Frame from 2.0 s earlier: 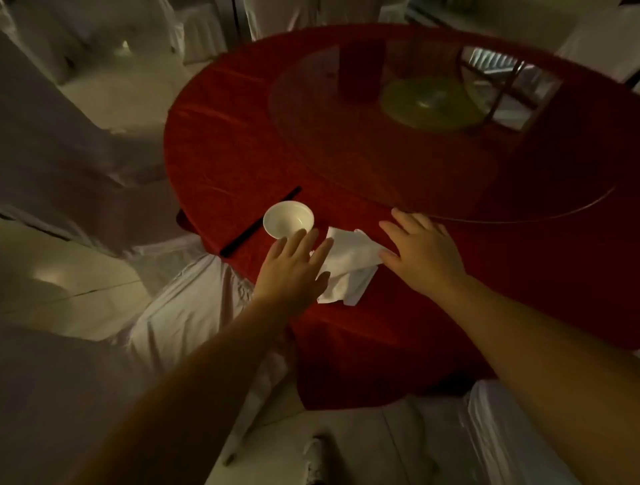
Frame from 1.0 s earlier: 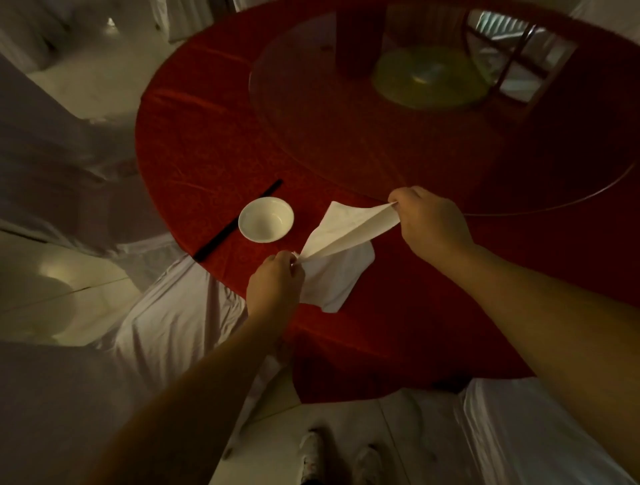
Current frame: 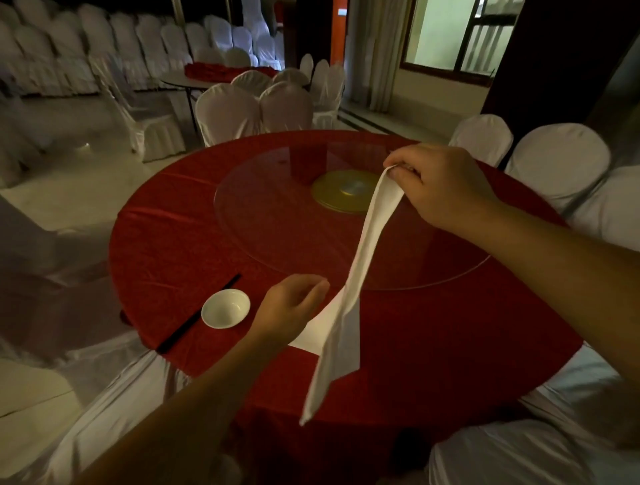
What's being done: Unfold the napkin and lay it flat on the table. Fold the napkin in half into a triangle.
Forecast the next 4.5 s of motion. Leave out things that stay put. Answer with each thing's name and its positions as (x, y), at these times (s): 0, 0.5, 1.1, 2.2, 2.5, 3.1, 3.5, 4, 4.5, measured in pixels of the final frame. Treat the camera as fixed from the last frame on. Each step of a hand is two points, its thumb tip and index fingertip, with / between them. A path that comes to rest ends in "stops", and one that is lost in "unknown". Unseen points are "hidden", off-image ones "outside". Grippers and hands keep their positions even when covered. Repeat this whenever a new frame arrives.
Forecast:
white cloth napkin: (345, 305) (401, 303) (382, 292) (400, 255) (395, 268) (371, 302) (358, 312) (360, 305) (360, 305)
left hand: (326, 279)/(326, 285) (421, 260)/(386, 246) (370, 250)/(365, 240) (230, 157)/(235, 155) (232, 130)/(235, 129) (287, 206)/(286, 207) (294, 232)/(292, 234) (320, 258)/(314, 248) (348, 354)/(341, 336)
right hand: (394, 161)/(386, 157) (397, 160)/(389, 157) (429, 141)/(422, 133) outside outside (467, 210)/(465, 208) (415, 235)/(414, 235) (394, 251)/(393, 250) (350, 342)/(349, 331)

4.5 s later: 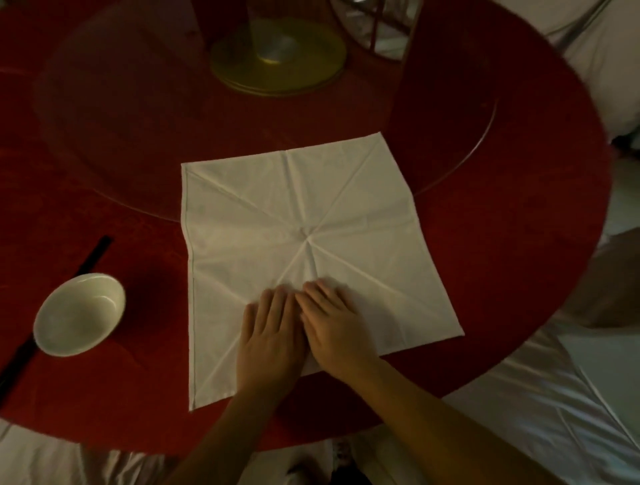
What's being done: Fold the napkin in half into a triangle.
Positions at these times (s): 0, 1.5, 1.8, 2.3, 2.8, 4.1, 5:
white cloth napkin: (310, 250) (310, 250) (310, 250) (310, 250) (310, 250) (325, 258) (349, 276)
left hand: (303, 332)/(289, 303) (288, 238)/(269, 213) (276, 203)/(259, 181) (243, 190)/(218, 172) (239, 186)/(216, 171) (208, 342)/(170, 325) (203, 363)/(196, 350)
right hand: (303, 315)/(300, 294) (276, 205)/(277, 186) (283, 190)/(288, 170) (357, 159)/(376, 141) (327, 147)/(336, 137) (268, 185)/(260, 186) (430, 305)/(427, 297)

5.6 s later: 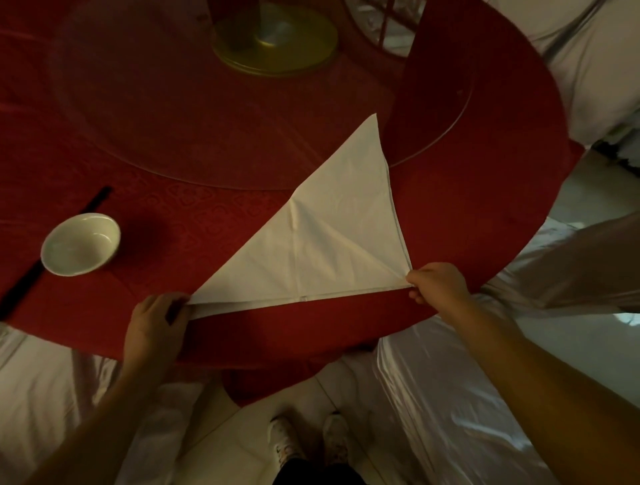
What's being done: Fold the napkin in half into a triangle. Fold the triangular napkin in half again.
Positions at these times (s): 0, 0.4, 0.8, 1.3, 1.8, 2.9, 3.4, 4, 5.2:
white cloth napkin: (330, 240) (328, 241) (331, 241) (329, 270) (309, 291) (307, 287) (307, 287) (307, 287) (302, 290)
left hand: (186, 308)/(185, 298) (186, 320)/(183, 310) (176, 325)/(183, 312) (160, 349)/(164, 331) (131, 323)/(137, 320) (249, 276)/(229, 253) (185, 289)/(140, 278) (318, 299)/(290, 271) (137, 306)/(120, 290)
right hand: (410, 278)/(409, 283) (413, 278)/(411, 283) (406, 283)/(412, 291) (401, 333)/(400, 335) (355, 380)/(356, 382) (327, 223)/(334, 200) (373, 178)/(399, 160) (293, 270)/(296, 244) (353, 340)/(380, 328)

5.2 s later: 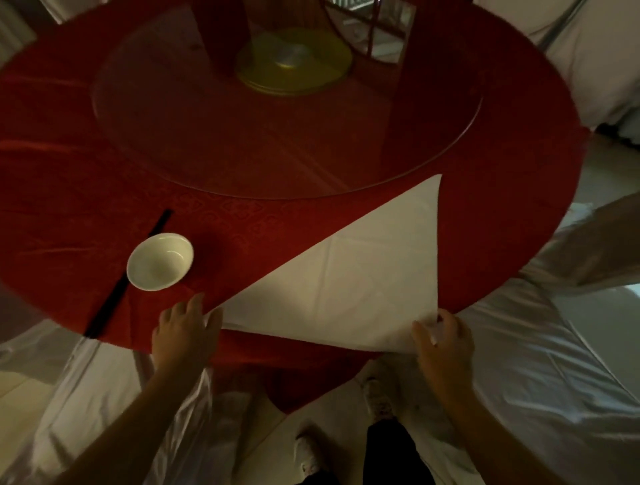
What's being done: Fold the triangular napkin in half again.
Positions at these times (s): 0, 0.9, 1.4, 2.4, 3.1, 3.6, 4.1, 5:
white cloth napkin: (360, 285) (371, 277) (395, 246) (394, 260) (384, 265) (360, 269) (364, 261) (364, 268)
left hand: (219, 312)/(199, 300) (221, 259)/(226, 253) (355, 134)/(359, 133) (441, 173)/(435, 170) (353, 271)/(335, 260) (285, 293)/(283, 299) (325, 298)/(299, 283) (359, 243)/(344, 221)
right hand: (417, 325)/(439, 312) (428, 349)/(430, 338) (429, 347)/(426, 352) (418, 354)/(427, 352) (351, 364)/(366, 368) (286, 342)/(280, 348) (309, 289)/(295, 267) (363, 248)/(358, 230)

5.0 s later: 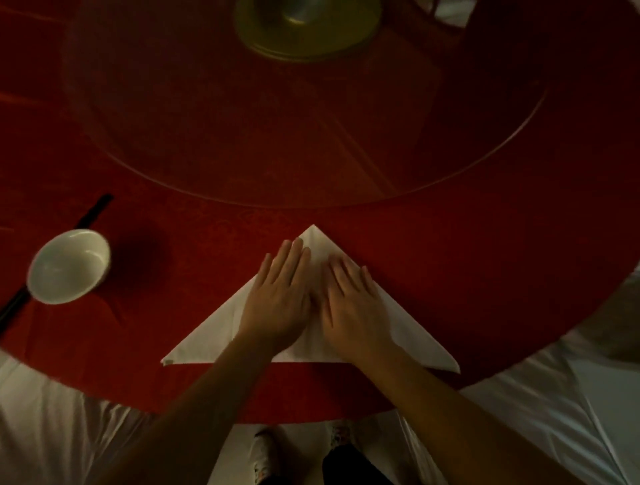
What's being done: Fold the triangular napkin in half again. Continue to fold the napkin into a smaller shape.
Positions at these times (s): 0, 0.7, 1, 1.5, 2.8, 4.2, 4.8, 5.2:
white cloth napkin: (314, 315) (314, 315) (314, 315) (314, 313) (266, 312) (259, 313) stops
left hand: (313, 285)/(304, 248) (302, 298)/(285, 251) (315, 311)/(295, 266) (354, 367)/(333, 325) (194, 328)/(198, 323) (298, 330)/(283, 299) (311, 337)/(286, 299) (301, 337)/(276, 308)
right hand: (315, 293)/(324, 260) (378, 333)/(399, 291) (401, 324)/(424, 293) (427, 359)/(436, 367) (322, 246)/(311, 241) (298, 293)/(291, 276) (295, 275)/(299, 236) (278, 266)/(281, 231)

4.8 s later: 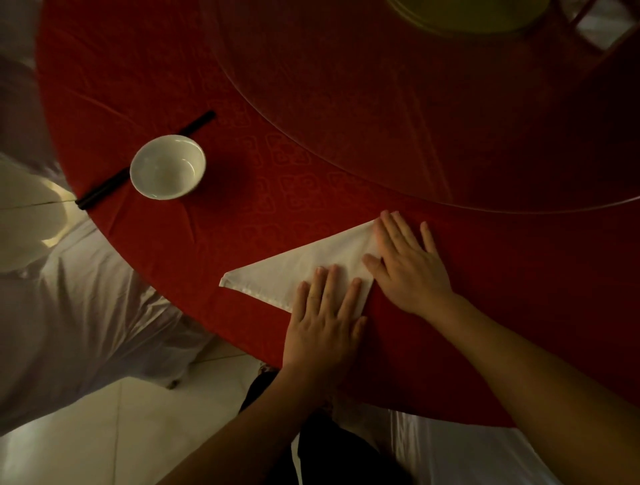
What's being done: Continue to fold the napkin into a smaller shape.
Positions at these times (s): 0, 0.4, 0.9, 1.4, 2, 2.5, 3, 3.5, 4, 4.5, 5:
white cloth napkin: (322, 278) (322, 278) (322, 278) (322, 278) (322, 278) (324, 272) (317, 280) (298, 281) (291, 283) (287, 286) (294, 289)
left hand: (367, 317)/(353, 273) (357, 314)/(339, 277) (362, 323)/(308, 281) (356, 286)/(322, 245) (341, 301)/(296, 250) (369, 339)/(338, 276) (296, 224)/(305, 237) (258, 270)/(261, 262) (250, 264)/(259, 256) (321, 295)/(335, 260) (325, 306)/(316, 242)
right hand: (367, 254)/(381, 217) (359, 238)/(369, 206) (317, 246)/(337, 204) (338, 223)/(348, 188) (366, 234)/(380, 201) (357, 273)/(378, 264) (339, 308)/(337, 280) (338, 322)/(329, 295) (336, 337)/(327, 310) (334, 343)/(329, 310) (337, 378)/(346, 349)

